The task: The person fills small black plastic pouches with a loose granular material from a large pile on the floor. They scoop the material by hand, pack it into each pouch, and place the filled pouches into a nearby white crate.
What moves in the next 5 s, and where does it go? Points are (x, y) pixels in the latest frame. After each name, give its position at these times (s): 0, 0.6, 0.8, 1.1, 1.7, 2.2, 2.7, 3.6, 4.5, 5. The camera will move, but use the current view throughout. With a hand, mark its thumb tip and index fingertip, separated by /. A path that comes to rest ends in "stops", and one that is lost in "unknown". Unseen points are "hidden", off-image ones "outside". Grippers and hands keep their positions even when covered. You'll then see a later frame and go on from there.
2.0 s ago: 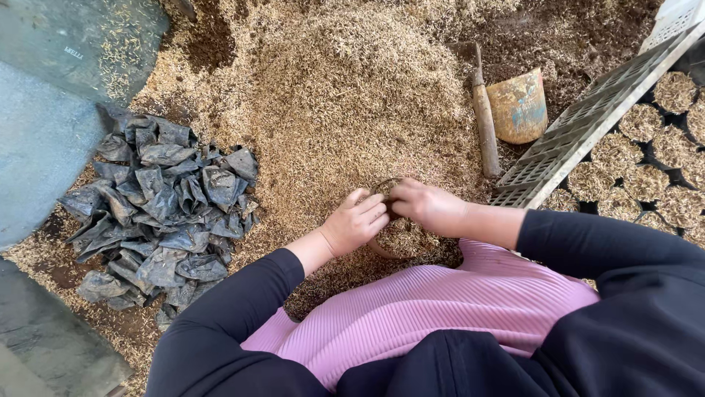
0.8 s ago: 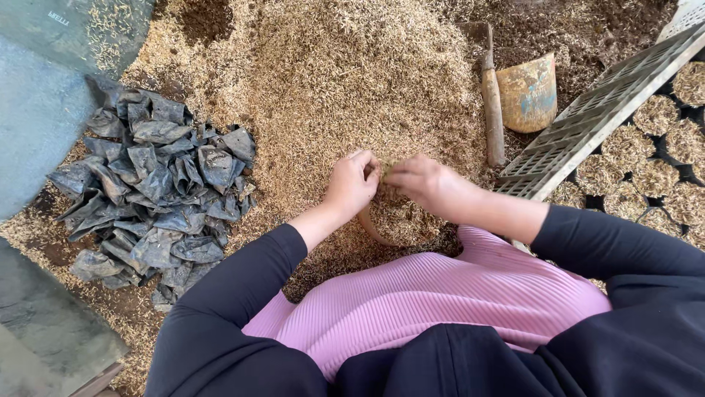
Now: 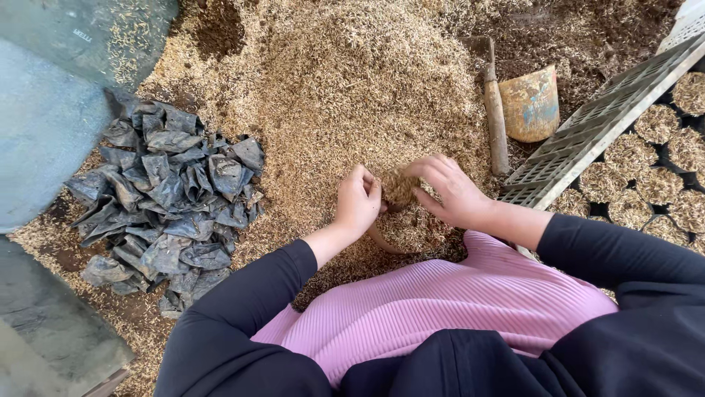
left hand: (379, 182)/(374, 185) (382, 188)/(379, 198) (384, 189)/(383, 199) (381, 190)/(389, 200) (383, 193)/(374, 203) (387, 214)/(392, 198) (386, 213)/(393, 199) (392, 214)/(397, 199) (326, 155)/(333, 152) (384, 184)/(374, 173)
right hand: (410, 198)/(401, 175) (402, 229)/(391, 184) (403, 231)/(389, 186) (405, 234)/(387, 190) (426, 187)/(408, 176) (437, 200)/(432, 194) (407, 234)/(391, 191) (429, 231)/(393, 191) (432, 183)/(419, 172) (401, 182)/(398, 169)

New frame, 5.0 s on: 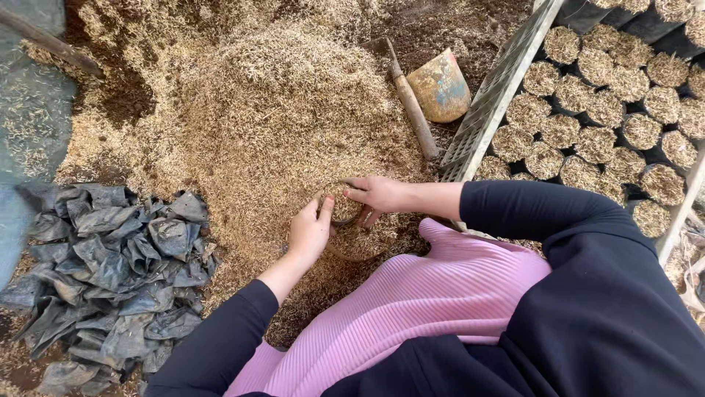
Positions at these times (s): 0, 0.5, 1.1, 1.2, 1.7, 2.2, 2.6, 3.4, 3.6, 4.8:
small black plastic pouch: (342, 206) (409, 121) (641, 29) (635, 28) (626, 23) (609, 17) hidden hidden hidden hidden
small black plastic pouch: hidden hidden hidden hidden hidden hidden hidden (167, 223) (218, 188) (270, 175)
left hand: (332, 199)/(322, 191) (330, 189)/(339, 180) (239, 265)/(238, 251) (229, 272)/(228, 259) (222, 283)/(224, 270) (178, 291)/(175, 284) (171, 303)/(161, 302) (160, 221)/(160, 225) (227, 207)/(227, 205) (260, 201)/(257, 195)
right hand: (347, 192)/(343, 180) (439, 114)/(436, 121) (676, 23)/(651, 35) (679, 20)/(654, 33) outside/(675, 15) unknown

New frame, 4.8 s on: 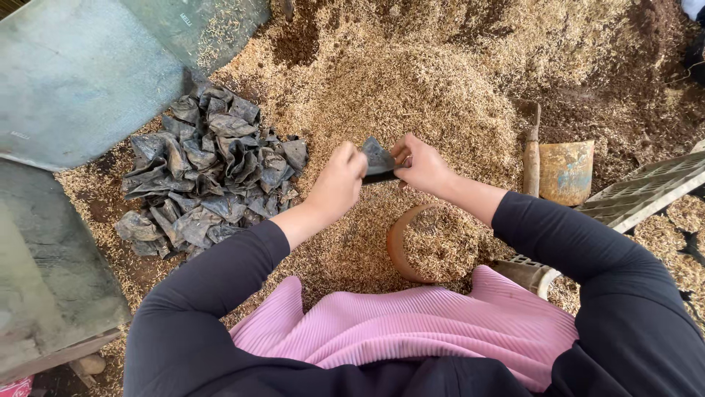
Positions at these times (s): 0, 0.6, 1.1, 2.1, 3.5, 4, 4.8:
small black plastic pouch: (378, 161) (339, 174) (380, 188) (415, 225) (416, 224) (420, 225) (423, 230)
small black plastic pouch: hidden (335, 213) (321, 237) stops
left hand: (357, 177)/(359, 171) (324, 179)/(332, 172) (365, 184)/(379, 174) (413, 231)/(413, 218) (408, 232)/(413, 221) (404, 232)/(415, 210) (407, 227)/(417, 209)
right hand: (398, 174)/(394, 154) (377, 201)/(356, 191) (397, 199)/(392, 177) (430, 238)/(422, 232) (437, 226)/(419, 210) (449, 192)/(428, 195) (436, 215)/(424, 197)

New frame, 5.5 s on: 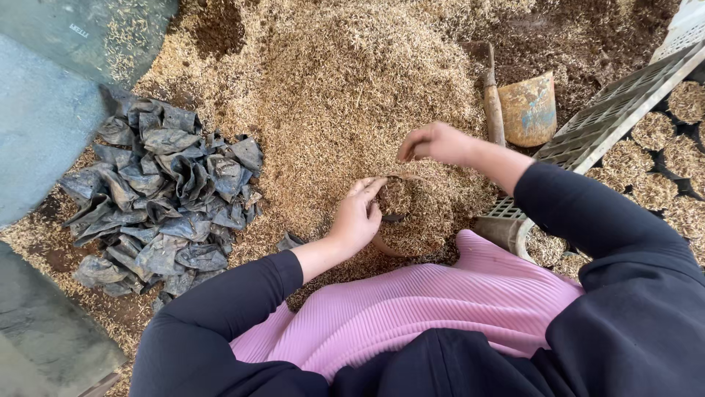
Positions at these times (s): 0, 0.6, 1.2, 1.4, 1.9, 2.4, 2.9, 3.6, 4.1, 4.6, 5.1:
left hand: (375, 209)/(385, 181) (372, 220)/(384, 210) (381, 217)/(381, 215) (386, 218)/(385, 216) (389, 197)/(383, 190) (381, 192)/(379, 193) (377, 190)/(376, 192) (376, 189)/(375, 188) (378, 223)/(384, 213) (379, 226)/(384, 216) (387, 189)/(385, 184)
right hand: (413, 156)/(401, 162) (392, 167)/(386, 150) (405, 211)/(397, 207) (407, 207)/(393, 193) (432, 216)/(417, 185) (408, 205)/(395, 190) (415, 229)/(391, 219) (405, 204)/(385, 197) (414, 221)/(399, 213) (416, 186)/(400, 180) (423, 196)/(417, 184)

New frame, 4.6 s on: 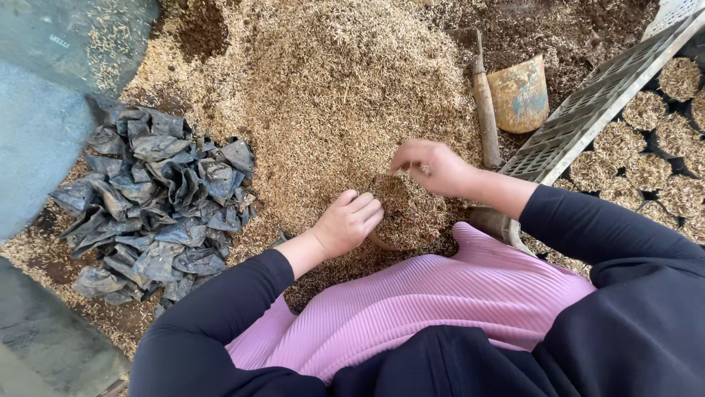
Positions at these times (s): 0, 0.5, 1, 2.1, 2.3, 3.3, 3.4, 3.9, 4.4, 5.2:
left hand: (374, 222)/(379, 211) (380, 183)/(378, 178) (374, 182)/(373, 183) (367, 186)/(361, 186) (366, 185)/(360, 187) (377, 218)/(379, 212) (377, 219)/(378, 214) (377, 210)/(382, 207) (376, 183)/(377, 175) (372, 184)/(368, 185)
right hand: (409, 179)/(393, 174) (417, 189)/(410, 177) (406, 215)/(385, 207) (399, 233)/(377, 194) (396, 234)/(380, 181) (405, 209)/(388, 203) (407, 212)/(389, 206) (398, 192)/(384, 188) (396, 215)/(383, 177) (406, 232)/(380, 203)

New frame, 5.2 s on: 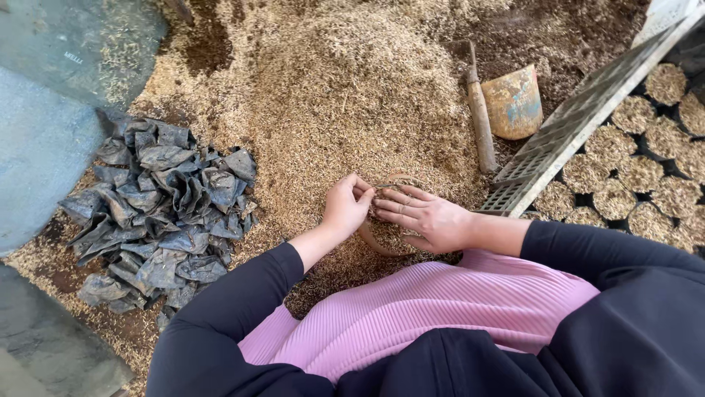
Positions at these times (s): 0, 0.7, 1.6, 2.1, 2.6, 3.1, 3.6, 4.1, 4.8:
small black plastic pouch: (387, 204) (382, 204) outside outside hidden hidden hidden hidden hidden
small black plastic pouch: (298, 256) (298, 256) (298, 256) (298, 256) (298, 256) (298, 256) (282, 248) (268, 219) (267, 218)
left hand: (371, 190)/(367, 191) (370, 198)/(366, 186) (288, 208)/(290, 193) (277, 233)/(282, 227) (214, 234)/(211, 243) (275, 240)/(269, 246) (310, 259)/(283, 237) (272, 233)/(271, 220) (267, 224)/(274, 213)
right hand: (405, 237)/(379, 208) (387, 193)/(382, 176) outside outside unknown

